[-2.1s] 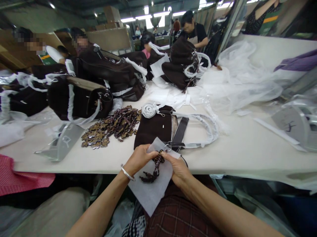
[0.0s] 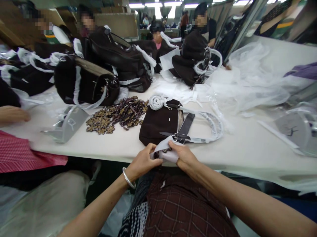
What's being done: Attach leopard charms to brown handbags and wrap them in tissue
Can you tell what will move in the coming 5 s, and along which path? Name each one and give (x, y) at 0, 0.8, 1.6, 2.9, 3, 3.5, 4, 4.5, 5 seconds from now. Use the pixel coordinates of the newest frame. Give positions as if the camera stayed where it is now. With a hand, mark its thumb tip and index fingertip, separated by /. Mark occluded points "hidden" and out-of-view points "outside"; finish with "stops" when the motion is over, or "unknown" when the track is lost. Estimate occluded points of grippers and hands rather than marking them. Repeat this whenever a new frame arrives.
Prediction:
leopard charm with braided cord: (158, 154) (158, 163) (161, 167) (157, 168) (157, 169) (160, 167) (161, 168) hidden hidden
white tissue sheet: (166, 151) (159, 163) (163, 162) (160, 167) (161, 168) (163, 165) (164, 167) (168, 164) (169, 165)
left hand: (160, 160)/(159, 151) (167, 143)/(163, 151) (169, 148)/(167, 148) (169, 148)/(170, 146) (172, 153)/(167, 146) (170, 149)/(170, 146) (167, 142)/(168, 149) (165, 146)/(166, 147) (172, 150)/(166, 150)
right hand: (168, 141)/(170, 142) (171, 143)/(170, 144) (172, 145)/(172, 148) (169, 145)/(168, 142) (169, 145)/(168, 142) (172, 140)/(171, 139) (170, 139)/(170, 138) (169, 140)/(168, 140) (168, 140)/(168, 140)

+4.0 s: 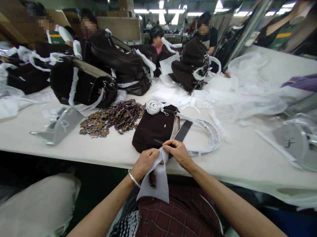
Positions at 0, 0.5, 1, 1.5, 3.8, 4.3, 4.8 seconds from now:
white tissue sheet: (156, 176) (160, 174) (161, 175) (157, 172) (165, 157) (160, 167) (158, 168)
left hand: (160, 150)/(161, 158) (158, 154)/(159, 155) (165, 159)/(159, 159) (159, 154)/(155, 157) (168, 151)/(164, 154) (162, 154)/(160, 156) (160, 154)/(159, 156)

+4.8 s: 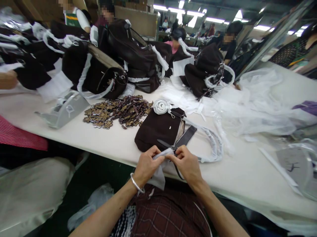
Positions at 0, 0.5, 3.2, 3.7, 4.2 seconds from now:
white tissue sheet: (159, 170) (152, 178) hidden hidden (164, 180)
left hand: (164, 156)/(162, 158) (159, 164)/(159, 163) unknown
right hand: (168, 155)/(174, 155) (163, 160)/(164, 155) outside outside (256, 188)/(252, 185)

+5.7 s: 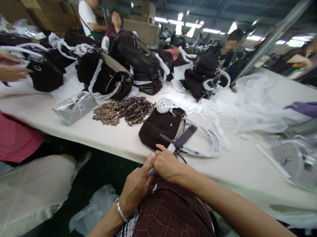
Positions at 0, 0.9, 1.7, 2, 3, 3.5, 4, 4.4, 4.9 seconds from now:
white tissue sheet: (154, 169) (155, 153) (157, 150) stops
narrow white tissue strip: hidden hidden hidden hidden hidden (247, 135) (236, 153) (179, 168) (161, 160)
left hand: (152, 175)/(149, 156) (140, 161)/(141, 156) (155, 122)/(153, 124) (157, 124)/(156, 119) unknown
right hand: (152, 166)/(156, 169) (206, 161)/(206, 174) (192, 141)/(189, 141) (189, 140)/(188, 140) (209, 154)/(203, 154) (248, 138)/(243, 135) (235, 148)/(234, 150) (186, 163)/(186, 167) (170, 154)/(174, 151)

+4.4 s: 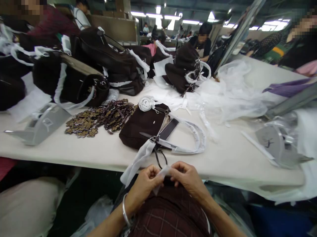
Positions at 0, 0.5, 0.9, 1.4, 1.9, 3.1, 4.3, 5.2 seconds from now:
narrow white tissue strip: (162, 176) (143, 170) (146, 168) (145, 163) (142, 168) (143, 167) (148, 157) (154, 167)
left hand: (165, 176)/(159, 179) (145, 172)/(142, 173) (146, 166)/(145, 174) (141, 159)/(141, 163) (140, 169)/(142, 173) (141, 174)/(144, 168) (151, 158)/(151, 159) (159, 153)/(157, 155)
right hand: (169, 169)/(171, 172) (155, 159)/(160, 155) (160, 160)/(161, 163) (151, 163)/(156, 165) (151, 162)/(151, 162) (146, 156)/(150, 163) (155, 152)/(150, 151) (163, 147)/(156, 145)

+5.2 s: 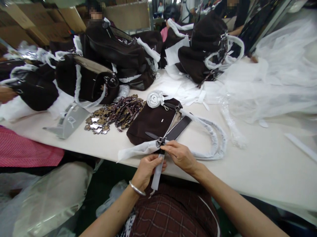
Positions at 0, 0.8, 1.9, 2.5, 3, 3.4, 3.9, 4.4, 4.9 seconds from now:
narrow white tissue strip: (158, 172) (155, 175) (154, 167) (158, 151) (156, 147) (155, 151) (157, 150) (160, 148) (148, 150)
left hand: (165, 158)/(163, 159) (162, 156)/(160, 158) (157, 150)/(158, 154) (155, 156)/(155, 154) (152, 149)/(154, 151) (156, 153)/(156, 149) (157, 153)/(155, 151) (158, 148)/(157, 150) (148, 148)/(148, 153)
right hand: (169, 151)/(161, 148) (162, 152)/(161, 153) (162, 149)/(160, 151) (162, 150)/(160, 149) (160, 147)/(158, 145) (160, 147)/(158, 146) (161, 147)/(158, 145) (162, 145)/(159, 143) (152, 149)/(148, 146)

